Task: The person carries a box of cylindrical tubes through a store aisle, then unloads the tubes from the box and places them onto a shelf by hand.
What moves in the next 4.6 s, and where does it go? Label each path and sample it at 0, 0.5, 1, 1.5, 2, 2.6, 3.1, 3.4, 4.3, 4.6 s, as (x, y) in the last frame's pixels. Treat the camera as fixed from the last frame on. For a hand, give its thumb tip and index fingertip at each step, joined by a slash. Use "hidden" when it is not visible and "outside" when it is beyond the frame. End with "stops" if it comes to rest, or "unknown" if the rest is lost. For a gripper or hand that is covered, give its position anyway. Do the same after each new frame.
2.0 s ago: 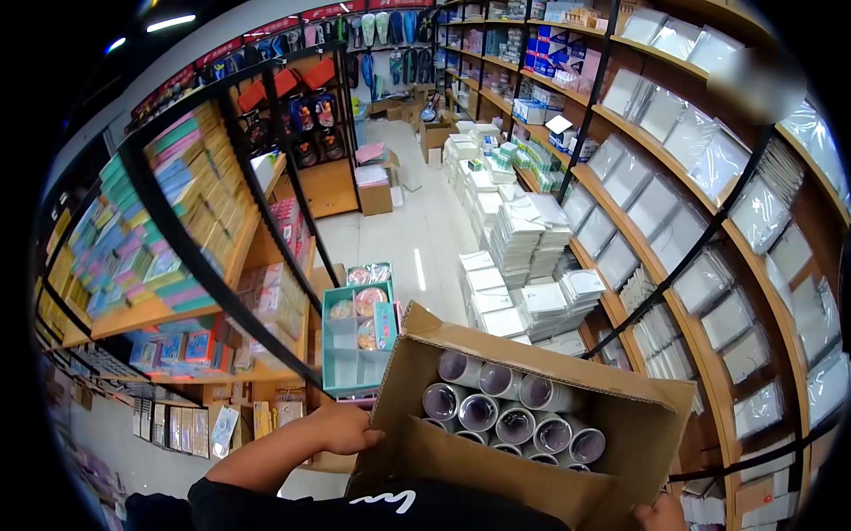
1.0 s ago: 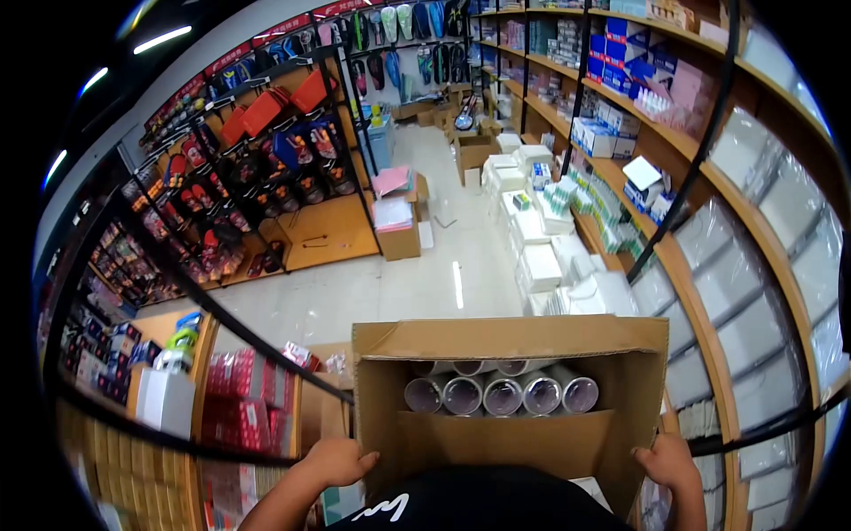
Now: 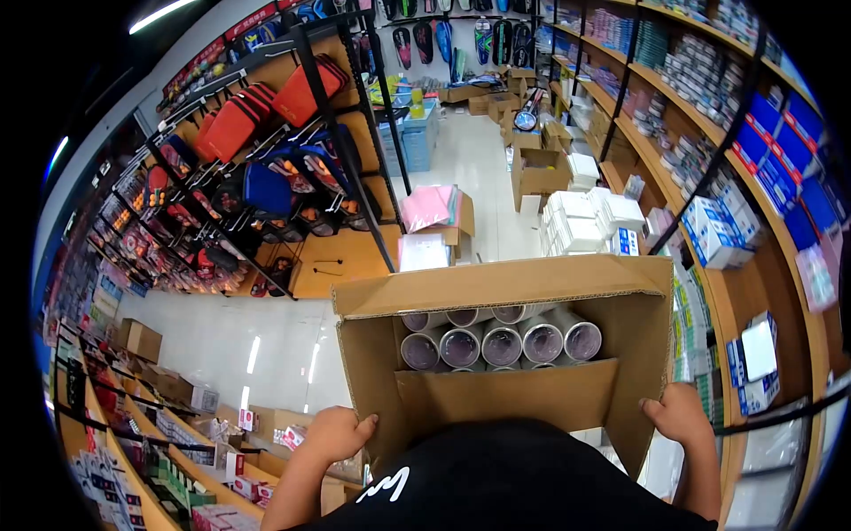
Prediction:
open cardboard box: (503, 365) (483, 189) (502, 117) (482, 84) (481, 64) (466, 102) (466, 98) (467, 101) (466, 114) (476, 106)
left hand: (377, 420)/(352, 436) (388, 224)/(366, 241) (438, 143)/(423, 153) (437, 106)/(427, 113) (449, 80)/(440, 86) (458, 99)/(454, 102) (458, 95)/(453, 99) (457, 92)/(450, 93) (457, 90)/(456, 93) (453, 86)/(450, 85)
right hand: (643, 402)/(657, 407) (592, 238)/(605, 246) (576, 136)/(586, 141) (544, 95)/(553, 97) (528, 69)/(534, 71) (504, 83)/(506, 87) (507, 94)/(508, 96) (497, 120)/(501, 124) (493, 143)/(496, 147) (504, 125)/(507, 127)

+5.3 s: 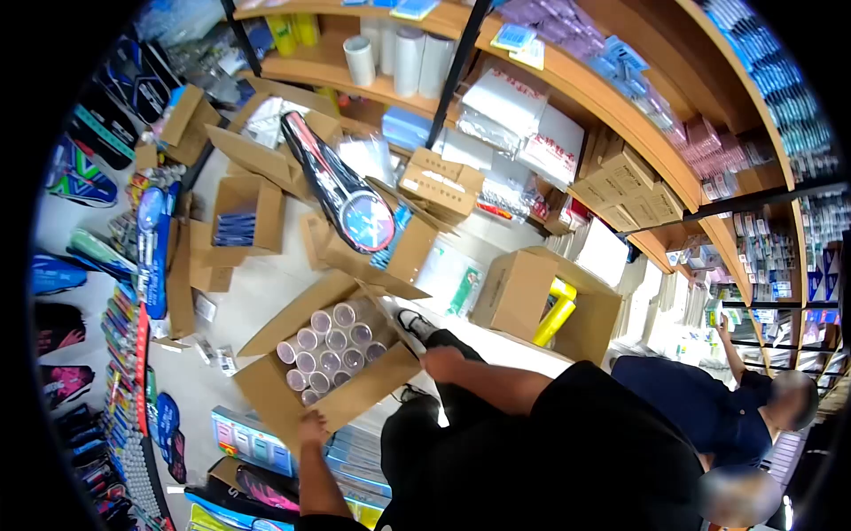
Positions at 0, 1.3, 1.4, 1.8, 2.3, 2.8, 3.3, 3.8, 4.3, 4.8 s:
open cardboard box: (330, 358) (318, 377) stops
bunch of white tubes: hidden hidden hidden hidden (341, 323) (341, 323) (341, 324) (335, 325) (332, 329) (297, 330)
bunch of white tubes: hidden hidden hidden hidden (337, 365) (337, 365) (344, 360) (347, 360) (342, 363) (322, 374)
left hand: (314, 413)/(318, 418) (336, 367)/(325, 363) (339, 356)/(329, 353) (343, 349)/(323, 351) (359, 382)/(343, 388) (350, 365)/(329, 367) (342, 348)/(340, 357) (342, 349)/(345, 356) (329, 354)/(338, 358) (307, 377)/(320, 381)
right hand: (428, 367)/(432, 368) (351, 330)/(339, 326) (358, 331)/(344, 328) (354, 334)/(338, 329) (343, 340)/(325, 324) (351, 344)/(340, 336) (348, 344)/(343, 326) (343, 341)/(340, 327) (338, 341)/(337, 330) (309, 348)/(310, 333)

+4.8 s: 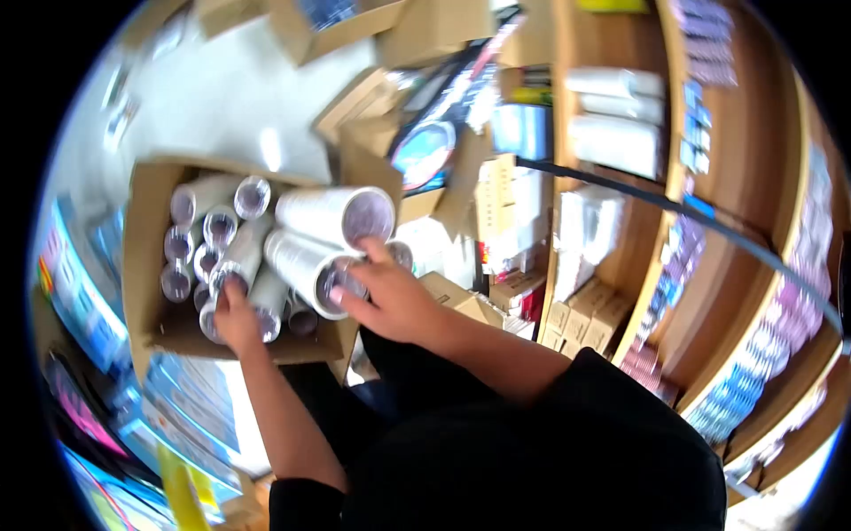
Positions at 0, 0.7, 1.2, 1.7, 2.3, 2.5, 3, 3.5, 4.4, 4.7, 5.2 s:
bunch of white tubes: (332, 246) (668, 252) (638, 177) (641, 113) (629, 20) (615, 10) (621, 13) (630, 11) (621, 26) (618, 27) (614, 27)
bunch of white tubes: (243, 281) (103, 421) hidden hidden hidden hidden hidden hidden hidden hidden hidden
right hand: (340, 298)/(345, 266) (688, 308)/(669, 277) (684, 207)/(652, 206) (714, 143)/(663, 152) (660, 24)/(643, 33) (645, 4)/(633, 15) (651, 8)/(638, 14) outside/(639, 11) (634, 29)/(641, 31) (635, 34)/(643, 29) (630, 35)/(641, 38)

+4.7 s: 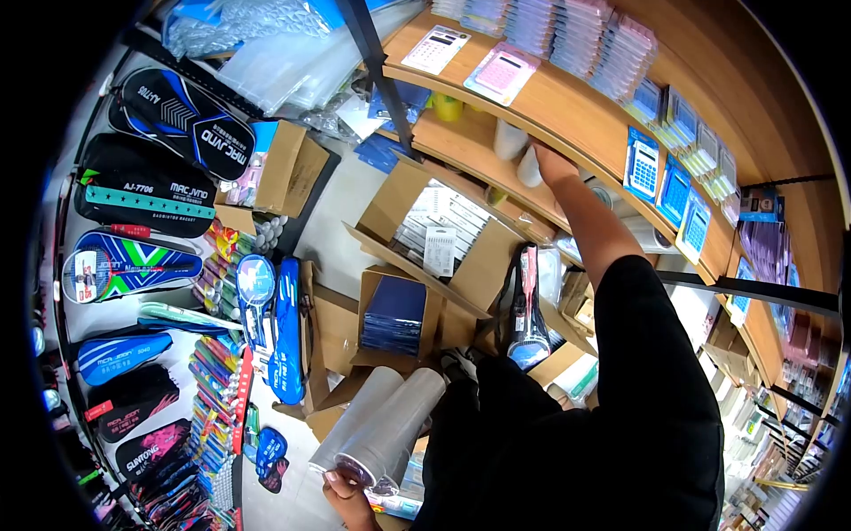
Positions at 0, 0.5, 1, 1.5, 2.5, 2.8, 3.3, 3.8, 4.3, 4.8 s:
bunch of white tubes: (379, 425) (381, 417) (401, 384) (450, 192) (465, 131) (466, 127) (474, 134) (483, 133) (478, 130) (483, 124)
left hand: (321, 473)/(352, 482) (331, 456)/(353, 467) (349, 368)/(365, 401) (443, 149)/(428, 194) (478, 115)/(467, 95) (492, 121)/(483, 101) (482, 153)/(481, 129) (491, 132)/(485, 106) (480, 142)/(468, 112) (501, 159)/(461, 126)
right hand: (536, 145)/(531, 121) (536, 149)/(543, 124) (567, 169)/(569, 126) (564, 148)/(553, 99) (556, 147)/(549, 98) (554, 148)/(548, 98) (553, 146)/(548, 98) (551, 147)/(547, 100) stops

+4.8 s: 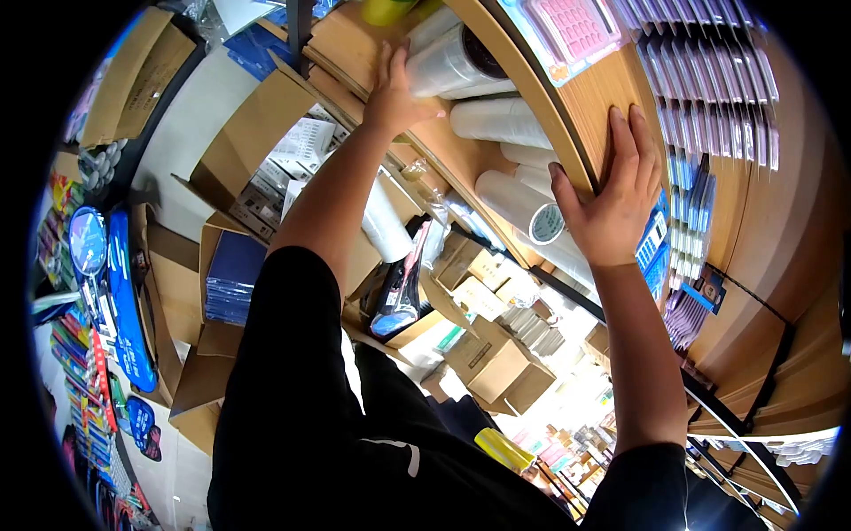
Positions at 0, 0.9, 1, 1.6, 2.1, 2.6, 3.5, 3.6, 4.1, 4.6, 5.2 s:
bunch of white tubes: (449, 58) (489, 51) (486, 49) (479, 60) stops
single white tube: (382, 223) (382, 223) (382, 223) (382, 223) (382, 223) (387, 200) (485, 186) (509, 172) (522, 173) (531, 174) (531, 174)
left hand: (440, 111)/(402, 42) (482, 72)/(463, 24) (480, 73)/(458, 27) (501, 134)/(494, 97) (440, 176)/(448, 160) (381, 226)/(391, 215) (449, 198)/(450, 143) (472, 181)/(476, 132) (510, 161)/(521, 127) (466, 245)/(457, 206) (306, 435)/(289, 425)
right hand: (562, 168)/(617, 112) (556, 162)/(615, 106) (556, 163)/(616, 107) (560, 164)/(617, 109) (561, 165)/(619, 115) (556, 170)/(614, 118) (571, 177)/(629, 123) (573, 178)/(632, 123) (572, 181)/(632, 123) (568, 173)/(630, 125) (561, 137)/(614, 101)

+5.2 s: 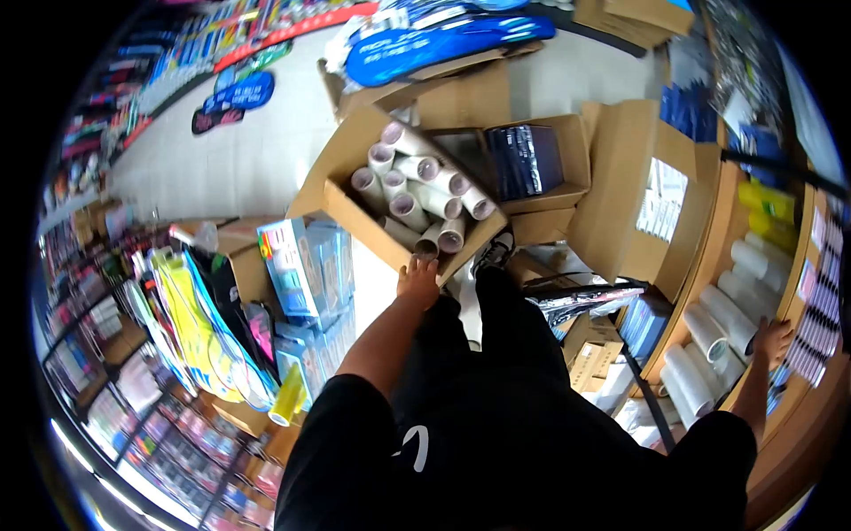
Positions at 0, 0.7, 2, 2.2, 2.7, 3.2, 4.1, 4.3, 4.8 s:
open cardboard box: (406, 192) (394, 218) (382, 215) stops
bunch of three white tubes: (459, 202) (445, 194) (451, 196) (447, 196) (443, 196) (441, 257) (749, 284) (752, 265) (728, 293)
bunch of three white tubes: (428, 228) (428, 228) (435, 236) (436, 234) (390, 263) (345, 327) (520, 352) (542, 341) (581, 319)
left hand: (434, 284)/(434, 260) (385, 289)/(377, 278) (434, 255)/(445, 246) (434, 249)/(439, 245) (381, 286)/(385, 269) (314, 363)/(321, 349) (482, 385)/(515, 378) (510, 381)/(542, 368) (548, 355)/(583, 343)
right hand: (767, 312)/(790, 315) (439, 211)/(455, 196) (450, 212)/(458, 194) (445, 205)/(454, 193) (442, 199)/(452, 193) (455, 283)/(449, 273) (748, 299)/(758, 291) (757, 277)/(766, 270) (735, 317)/(737, 329)

